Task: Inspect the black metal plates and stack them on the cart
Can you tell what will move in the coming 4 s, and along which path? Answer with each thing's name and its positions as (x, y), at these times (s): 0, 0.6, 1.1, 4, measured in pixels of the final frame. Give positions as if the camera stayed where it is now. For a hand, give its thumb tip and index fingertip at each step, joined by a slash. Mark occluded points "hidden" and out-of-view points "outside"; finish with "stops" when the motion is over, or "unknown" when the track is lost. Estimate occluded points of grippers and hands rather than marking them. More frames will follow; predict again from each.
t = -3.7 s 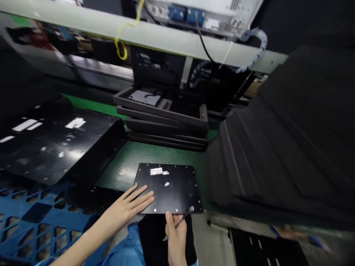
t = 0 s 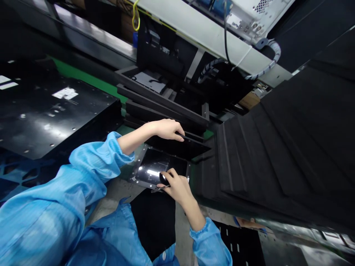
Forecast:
black metal plate fixture: (169, 157) (168, 158) (167, 159) (164, 175)
small metal pry tool: (162, 188) (156, 204) (157, 195) (187, 196)
display panel with flex cable: (160, 168) (160, 170) (159, 172) (181, 100)
left hand: (183, 141)/(184, 139) (183, 141)/(184, 139) (183, 141)/(183, 139) (168, 106)/(166, 104)
right hand: (159, 186)/(161, 175) (160, 187)/(154, 184) (159, 185)/(158, 177) (179, 194)/(168, 187)

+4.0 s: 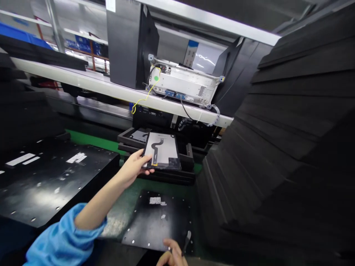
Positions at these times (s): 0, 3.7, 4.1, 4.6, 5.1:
small metal pry tool: (186, 243) outside hidden outside outside
display panel with flex cable: (161, 151) hidden (175, 147) stops
left hand: (155, 155)/(154, 153) outside outside (131, 245)/(145, 226) (78, 195)/(69, 178)

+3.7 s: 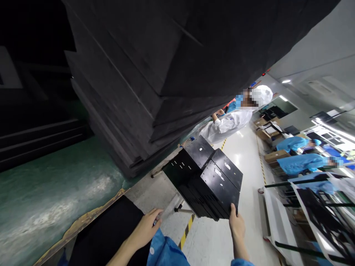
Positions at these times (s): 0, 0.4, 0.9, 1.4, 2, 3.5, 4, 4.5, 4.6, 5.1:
small metal pry tool: (157, 219) (243, 211) (95, 248) (67, 252) (76, 253) hidden hidden (121, 213) (126, 210) (120, 202)
left hand: (161, 219)/(165, 214) (158, 220)/(163, 214) outside unknown
right hand: (232, 205)/(229, 214) (235, 204)/(238, 209) (103, 237)/(96, 240) (77, 247)/(71, 251) (77, 251)/(75, 254) unknown

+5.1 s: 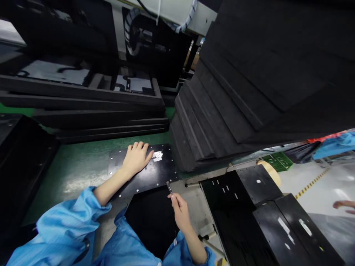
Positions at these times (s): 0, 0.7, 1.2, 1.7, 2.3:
right hand: (173, 196)/(168, 199) (172, 198)/(166, 198) (173, 200)/(168, 195) (171, 198)/(167, 192) (166, 197)/(163, 193)

